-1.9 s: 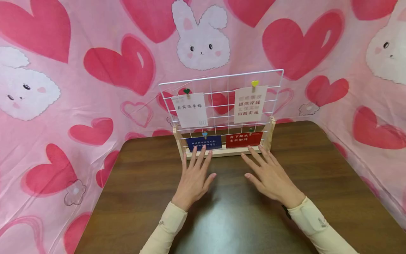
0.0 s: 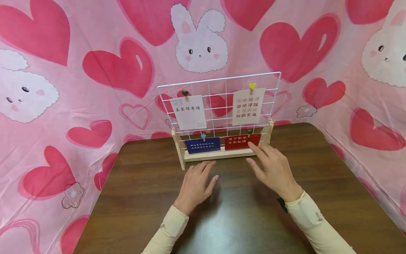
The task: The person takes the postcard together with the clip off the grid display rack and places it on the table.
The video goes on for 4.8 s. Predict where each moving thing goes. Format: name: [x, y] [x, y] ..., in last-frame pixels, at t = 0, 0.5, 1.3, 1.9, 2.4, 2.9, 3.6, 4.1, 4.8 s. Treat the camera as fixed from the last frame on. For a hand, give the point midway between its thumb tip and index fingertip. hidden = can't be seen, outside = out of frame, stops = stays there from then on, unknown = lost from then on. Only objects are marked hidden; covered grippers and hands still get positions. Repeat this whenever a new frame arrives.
left hand: [217, 170] [219, 169] [223, 159] [226, 152] [225, 147] [226, 141] [227, 136] [229, 132] [231, 127]
right hand: [249, 153] [252, 147] [253, 141] [253, 138] [253, 135] [253, 132] [251, 129] [251, 124] [252, 116]

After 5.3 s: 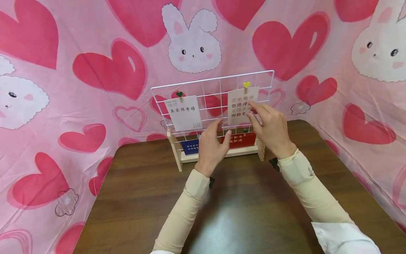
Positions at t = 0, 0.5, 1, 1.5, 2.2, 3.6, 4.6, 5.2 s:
left hand: [227, 125] [230, 122] [230, 119] [230, 118] [230, 115] [232, 110] [231, 107] [230, 106]
right hand: [249, 108] [252, 101] [252, 96] [253, 90] [250, 85] [247, 82] stops

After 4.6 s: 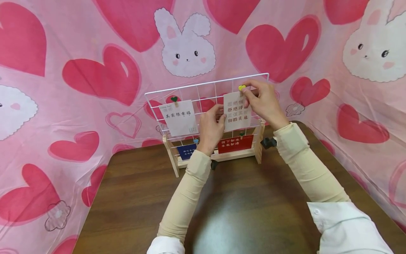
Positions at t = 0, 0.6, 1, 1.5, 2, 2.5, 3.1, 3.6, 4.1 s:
white postcard with red lettering: [238, 111] [237, 111] [236, 112] [237, 112] [236, 113] [232, 116] [231, 123] [230, 128] [228, 132]
yellow heart clip: [242, 90] [242, 88] [243, 86] [245, 85] [245, 86] [246, 88] [249, 97] [250, 104] [251, 110]
left hand: [227, 110] [226, 110] [225, 110] [226, 110] [224, 111] [221, 115] [219, 121] [218, 126] [216, 129]
right hand: [241, 87] [241, 86] [241, 84] [243, 83] [244, 84] [245, 87] [247, 97] [249, 103] [251, 110]

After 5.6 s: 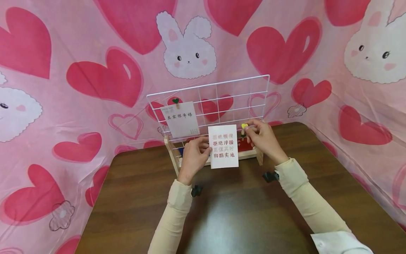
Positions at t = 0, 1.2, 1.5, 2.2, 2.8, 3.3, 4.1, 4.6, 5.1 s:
white postcard with red lettering: [223, 147] [215, 156] [212, 160] [208, 164] [203, 169] [198, 173] [195, 178] [194, 180] [194, 181]
yellow heart clip: [244, 128] [241, 135] [239, 138] [237, 142] [234, 146] [232, 151] [227, 156] [226, 158] [222, 163]
left hand: [211, 144] [203, 155] [201, 157] [195, 163] [191, 168] [186, 173] [183, 178] [183, 180] [182, 181]
right hand: [244, 128] [241, 136] [240, 137] [237, 142] [235, 147] [232, 151] [228, 156] [226, 159] [224, 163]

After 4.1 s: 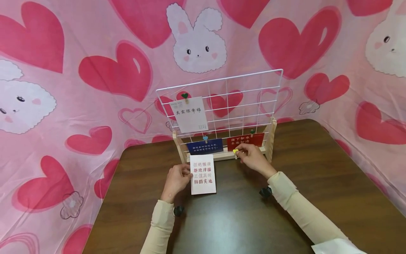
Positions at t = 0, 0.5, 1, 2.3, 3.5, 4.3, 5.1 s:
yellow heart clip: [235, 153] [234, 155] [230, 159] [245, 164] [277, 158] [278, 160] hidden
left hand: [191, 173] [190, 176] [190, 177] [190, 179] [188, 178] [182, 156] [180, 143]
right hand: [236, 153] [235, 156] [232, 160] [247, 164] [280, 157] [280, 153] [255, 139]

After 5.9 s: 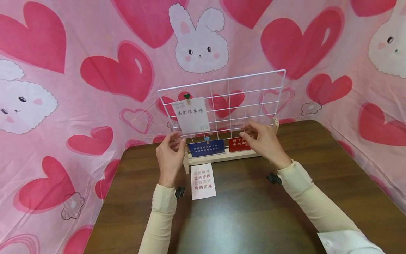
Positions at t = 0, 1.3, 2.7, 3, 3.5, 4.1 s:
left hand: [181, 136] [182, 128] [178, 124] stops
right hand: [242, 133] [227, 121] [206, 107] [202, 104] [195, 102] [188, 98]

